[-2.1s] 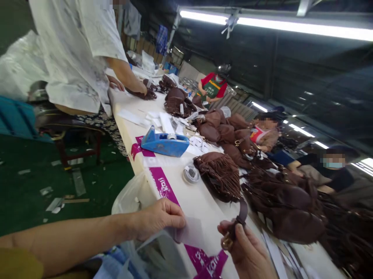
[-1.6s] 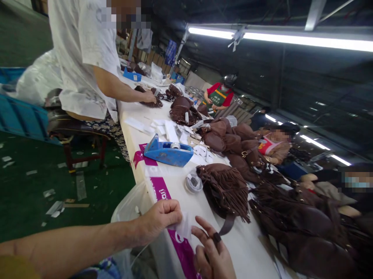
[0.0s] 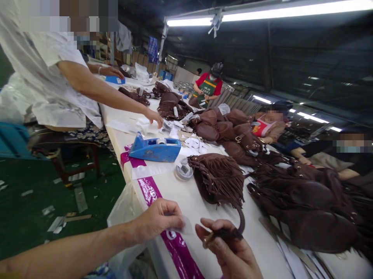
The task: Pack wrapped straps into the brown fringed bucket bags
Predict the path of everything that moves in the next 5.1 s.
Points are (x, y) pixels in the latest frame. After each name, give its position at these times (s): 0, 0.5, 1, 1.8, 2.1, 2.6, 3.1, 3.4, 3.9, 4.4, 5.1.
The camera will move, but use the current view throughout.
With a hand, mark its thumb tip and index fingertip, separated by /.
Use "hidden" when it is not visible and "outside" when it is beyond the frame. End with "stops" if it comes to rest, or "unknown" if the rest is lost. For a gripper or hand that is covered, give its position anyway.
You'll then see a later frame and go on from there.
brown leather strap with buckle: (223, 223) (241, 237) (239, 235) (186, 227) (182, 222) (203, 238) (208, 234) (212, 236) (205, 235) (197, 240) (204, 248)
clear plastic sleeve: (184, 226) (178, 240) (187, 228) (170, 258) outside (148, 249) (154, 252) (157, 259) (161, 251) (164, 266) outside
left hand: (186, 226)/(179, 227) (194, 230)/(184, 229) (197, 234)/(185, 228) (181, 252)/(176, 250) (166, 233)/(161, 244) (157, 244)/(148, 239) (161, 247)/(154, 257) (163, 249)/(158, 259) (165, 252)/(162, 254) (170, 270)/(179, 251) outside

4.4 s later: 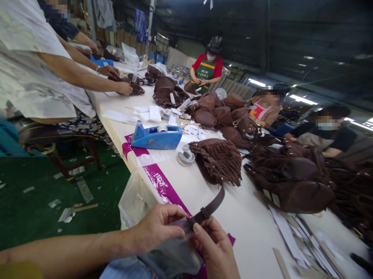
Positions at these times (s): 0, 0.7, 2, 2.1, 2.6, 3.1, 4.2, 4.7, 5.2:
brown leather strap with buckle: (206, 213) (213, 219) (221, 214) (218, 216) (206, 215) (203, 210) (226, 215) (271, 248) (301, 256)
clear plastic sleeve: (178, 236) (189, 249) (205, 235) (205, 232) (206, 215) (203, 210) (226, 215) (271, 248) (301, 256)
left hand: (185, 238)/(191, 224) (203, 245)/(194, 256) (220, 212)/(220, 237) (223, 209)/(222, 229) (221, 176)/(222, 198) (227, 195)/(223, 203) (232, 186)/(237, 195) (253, 219)/(260, 229) (268, 216)/(265, 222)
right hand: (196, 224)/(196, 226) (212, 227)/(208, 222) (223, 222)/(222, 230) (227, 215)/(223, 222) (228, 180)/(228, 188) (232, 180)/(230, 188) (228, 222)/(222, 224) (284, 258)/(265, 248) (320, 273)/(291, 252)

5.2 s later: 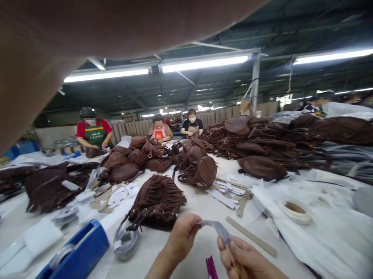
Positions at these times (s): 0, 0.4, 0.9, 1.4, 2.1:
brown leather strap with buckle: (222, 232) (205, 199) (190, 212) (188, 212) (192, 219)
clear plastic sleeve: (222, 232) (206, 197) (190, 212) (188, 212) (192, 219)
left hand: (201, 223)/(205, 228) (195, 218)/(199, 229) (192, 216)/(195, 227) (186, 220)/(189, 228) (189, 213)/(193, 227)
right hand: (225, 239)/(217, 240) (203, 202)/(198, 194) (193, 218)/(181, 213) (191, 218)/(177, 210) (197, 222)/(181, 218)

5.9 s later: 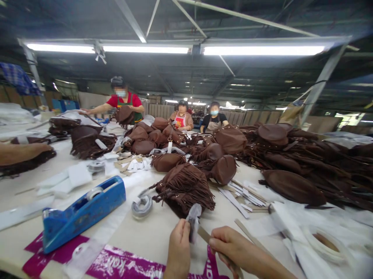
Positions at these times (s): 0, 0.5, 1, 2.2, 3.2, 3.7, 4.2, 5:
brown leather strap with buckle: (193, 222) (196, 223) (194, 226) (192, 228) (188, 231) (186, 228) stops
clear plastic sleeve: (193, 220) (196, 222) (194, 224) (192, 224) (188, 231) (186, 228) stops
paper band strip: (214, 245) (214, 256) (216, 251) (195, 250) (187, 236) (185, 233) stops
left hand: (190, 217)/(192, 232) (188, 229)/(191, 242) (190, 227)/(189, 238) (183, 228)/(186, 238) (181, 242)/(189, 247) (180, 236)/(183, 241) (179, 232)/(184, 227) (182, 235)/(184, 243)
right hand: (208, 245)/(218, 254) (198, 244)/(204, 258) (200, 239)/(205, 254) (201, 263)/(198, 242) (187, 232)/(189, 238) (184, 226)/(192, 230) (185, 220)/(187, 220) (184, 227)/(180, 227)

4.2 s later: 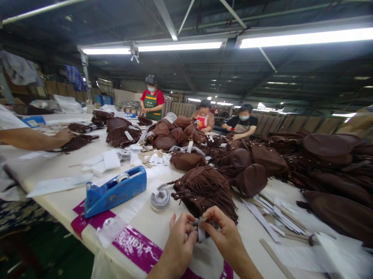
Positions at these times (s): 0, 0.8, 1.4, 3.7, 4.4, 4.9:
brown leather strap with buckle: (202, 229) (203, 229) (201, 231) hidden (233, 228) (231, 229)
clear plastic sleeve: (202, 229) (203, 229) (201, 231) hidden (234, 226) (232, 227)
paper band strip: (201, 232) (201, 233) (202, 234) hidden (229, 234) (226, 232)
left hand: (196, 233)/(200, 229) (198, 237)/(200, 245) (198, 228)/(200, 242) unknown
right hand: (203, 222)/(205, 222) (201, 229)/(197, 228) (204, 234)/(202, 239) unknown

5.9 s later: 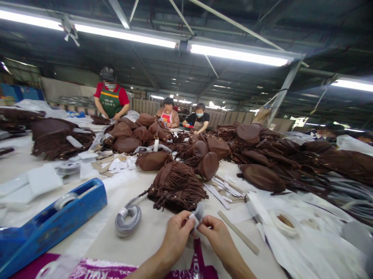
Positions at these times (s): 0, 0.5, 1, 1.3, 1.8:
brown leather strap with buckle: (198, 217) (197, 216) (195, 217) (197, 213) (210, 213)
clear plastic sleeve: (198, 215) (198, 215) (196, 215) (197, 213) (210, 213)
left hand: (196, 219)/(197, 226) (195, 227)/(189, 216) (186, 219)/(188, 228) (199, 247)/(194, 221) (168, 201)/(165, 208)
right hand: (197, 225)/(202, 232) (200, 222)/(203, 235) (194, 221)/(199, 235) (194, 220)/(201, 238) (212, 216)/(213, 215)

